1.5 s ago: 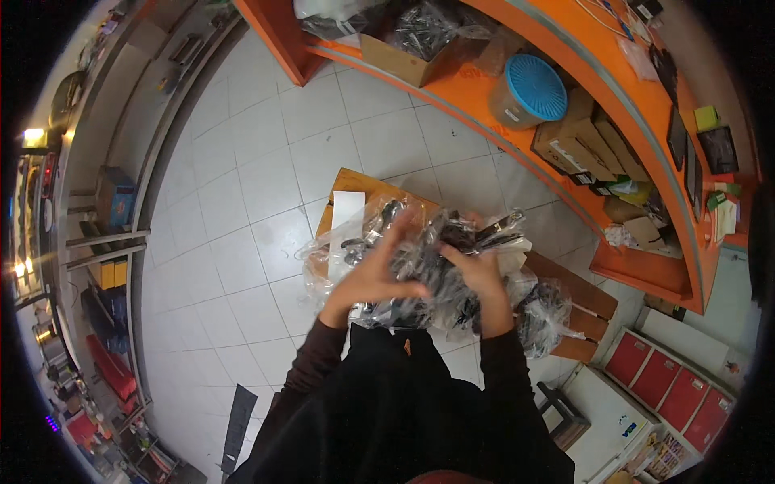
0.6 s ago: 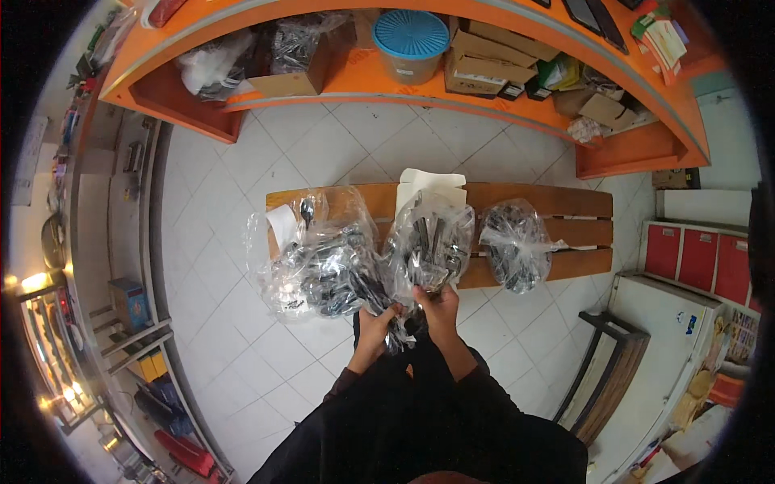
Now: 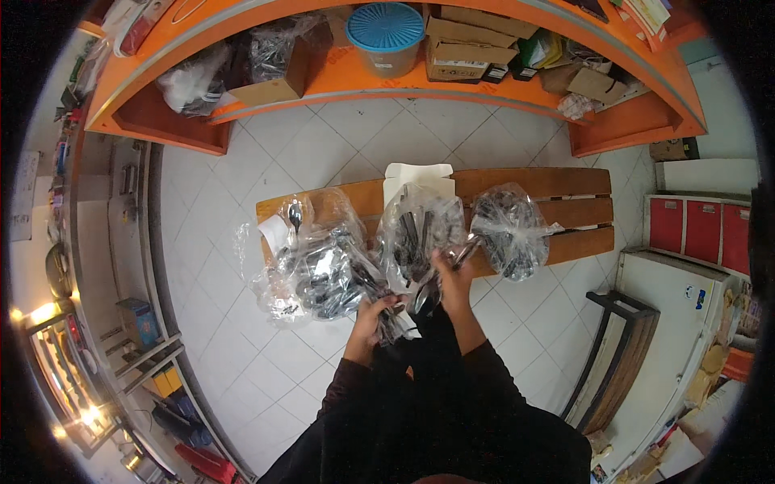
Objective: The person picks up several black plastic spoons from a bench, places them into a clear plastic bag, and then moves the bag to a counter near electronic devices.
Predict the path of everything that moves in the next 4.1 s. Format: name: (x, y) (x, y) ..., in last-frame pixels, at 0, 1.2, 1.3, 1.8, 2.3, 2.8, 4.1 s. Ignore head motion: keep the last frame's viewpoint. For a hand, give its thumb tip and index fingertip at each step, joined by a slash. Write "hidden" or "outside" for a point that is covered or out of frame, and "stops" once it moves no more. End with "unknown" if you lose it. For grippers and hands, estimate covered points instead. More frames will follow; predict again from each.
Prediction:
bunch of wrapped black spoons: (383, 302) (363, 292) (364, 289) (358, 278) (387, 255) (376, 254) (291, 216)
left hand: (392, 300)/(393, 289) (383, 288)/(383, 283) (381, 291)/(379, 282) (362, 276)/(367, 276) (402, 265)/(399, 256) (384, 260)/(387, 255) (298, 216)/(290, 215)
right hand: (437, 253)/(443, 243) (395, 279)/(400, 279) (401, 283)/(406, 285) (428, 264)/(437, 243) (408, 256)/(411, 249) (423, 245)/(443, 230) (422, 246)/(451, 231)

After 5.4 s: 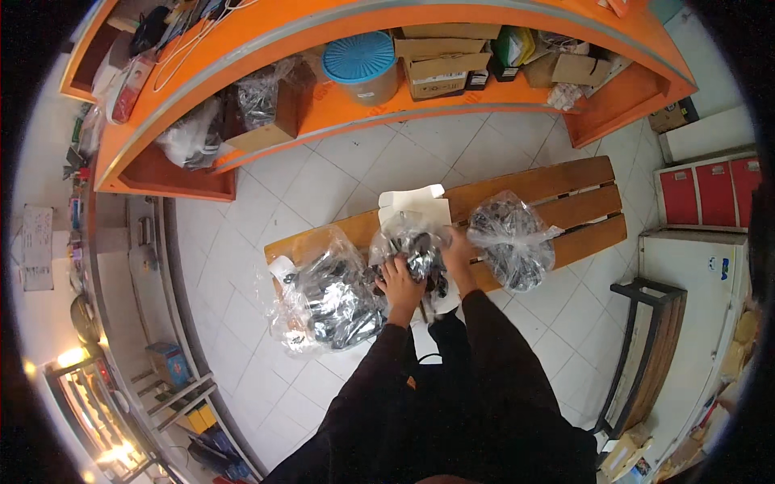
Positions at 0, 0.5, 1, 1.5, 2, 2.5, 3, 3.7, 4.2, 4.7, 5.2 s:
clear bag filled with black spoons: (412, 258) (415, 259) (418, 276) stops
small bunch of black spoons: hidden hidden hidden (288, 280) (325, 275) (305, 278) (235, 287) (241, 278) (299, 288) (348, 275) (354, 277)
left hand: (419, 281)/(396, 259) (418, 258)/(400, 237) (430, 256)/(401, 244) (281, 287)/(279, 278) (325, 287)/(324, 278) (302, 291)/(300, 281) (239, 282)/(240, 281) (251, 296)/(248, 288) (313, 289)/(315, 282) (376, 277)/(374, 266) (375, 273)/(384, 270)
right hand: (442, 235)/(444, 228) (446, 289)/(457, 274) (455, 312)/(475, 291) (314, 315)/(304, 308) (346, 293)/(348, 290) (341, 286)/(334, 275) (327, 271)/(323, 262) (240, 277)/(245, 263) (341, 274)/(348, 251) (393, 281)/(402, 247) (419, 276)/(424, 253)

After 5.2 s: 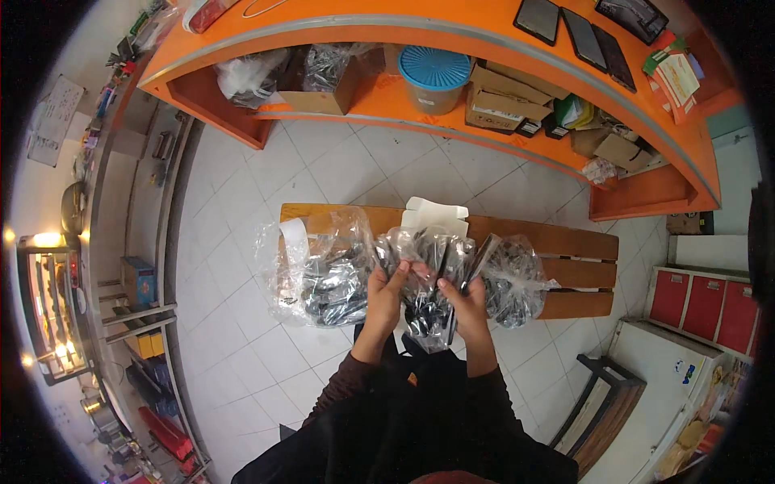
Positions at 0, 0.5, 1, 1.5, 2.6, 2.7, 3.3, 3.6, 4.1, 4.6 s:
clear bag filled with black spoons: (427, 290) (427, 290) (443, 276) (424, 277) (432, 306) (442, 296) (458, 287) (463, 298) (477, 309) (477, 309)
small bunch of black spoons: (387, 260) (372, 293) (400, 336) (410, 345) (391, 304) hidden hidden hidden hidden (408, 330)
left hand: (409, 263)/(416, 264) (389, 303)/(372, 293) (409, 343)/(409, 325) (414, 350)/(411, 326) (399, 298)/(402, 284) (399, 266)/(402, 262) (434, 280)/(429, 262) (415, 268)/(418, 266) (419, 289)/(428, 282) (409, 336)/(418, 330)
right hand: (444, 281)/(453, 263) (434, 306)/(444, 283) (438, 276)/(465, 262) (448, 240)/(454, 222) (434, 296)/(442, 259) (435, 269)/(438, 249) (429, 269)/(430, 252) (435, 280)/(445, 246) (436, 270)/(434, 261) (463, 253)/(469, 248)

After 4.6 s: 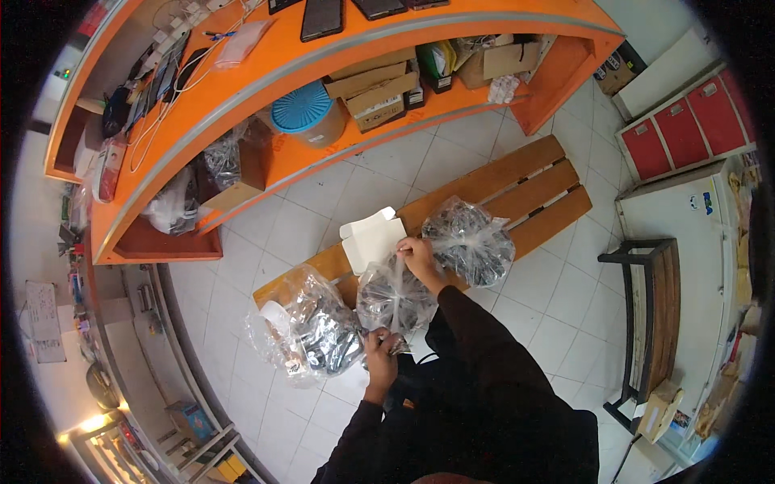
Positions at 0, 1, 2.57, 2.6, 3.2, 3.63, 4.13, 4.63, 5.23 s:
clear bag filled with black spoons: (395, 299) (508, 192) (508, 204) stops
clear plastic bag: hidden hidden hidden hidden hidden hidden (98, 214) (83, 214) (62, 192)
small bunch of black spoons: (387, 342) (328, 380) (155, 420) (155, 418) (119, 376) (93, 296) (85, 241) (75, 210) hidden
left hand: (392, 347)/(395, 337) (341, 372)/(333, 371) (155, 418)/(155, 412) (153, 417)/(153, 411) (116, 370)/(119, 374) (93, 293)/(95, 294) (84, 244)/(88, 244) (76, 213)/(76, 214) (86, 214)/(88, 217)
right hand: (396, 250)/(397, 242) (549, 202)/(548, 203) (281, 344)/(283, 341) (258, 337)/(259, 334) (133, 326)/(135, 324) (95, 242)/(96, 240) (90, 201)/(89, 199) (86, 201)/(86, 201) (43, 182)/(46, 182)

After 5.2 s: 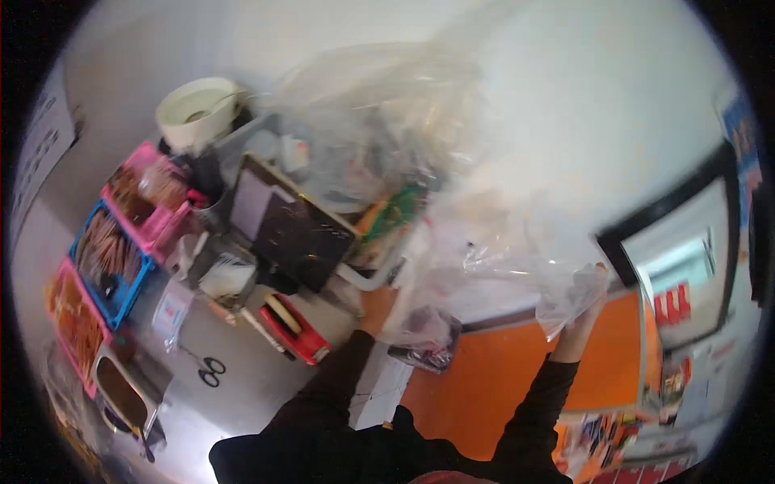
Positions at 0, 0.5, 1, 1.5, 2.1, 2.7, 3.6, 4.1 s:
clear plastic bag: (503, 266) (546, 473) outside outside outside outside outside outside
left hand: (399, 291)/(387, 292) (533, 451)/(542, 430) outside outside outside outside outside outside
right hand: (600, 271)/(589, 270) outside/(580, 477) unknown

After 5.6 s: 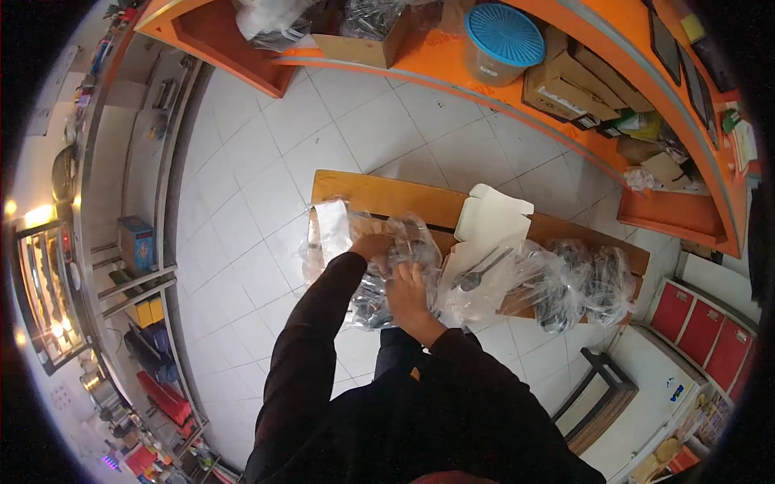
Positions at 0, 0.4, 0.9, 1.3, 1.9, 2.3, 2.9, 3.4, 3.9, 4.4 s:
clear plastic bag: (484, 281) (484, 281) (484, 281) (484, 281) (484, 281) (484, 281) (494, 282) (503, 278) (493, 276) (481, 260)
large bunch of wrapped black spoons: hidden hidden hidden (368, 253) (301, 234) (337, 261) (473, 341) (497, 317) (469, 304) (461, 297)
left hand: (384, 255)/(386, 244) (368, 261)/(377, 242) (370, 265)/(375, 239) (355, 267)/(363, 244) (320, 245)/(306, 225) (374, 281)/(360, 254) (486, 358)/(483, 340) (508, 330)/(507, 316) (483, 311)/(481, 302) (473, 304)/(471, 292)
right hand: (392, 292)/(394, 285) (402, 292)/(405, 287) (397, 288)/(399, 284) (381, 270)/(393, 237) (332, 257)/(340, 231) (401, 282)/(397, 272) (484, 368)/(496, 344) (523, 329)/(531, 326) (530, 317)/(543, 309) (492, 295)/(506, 292)

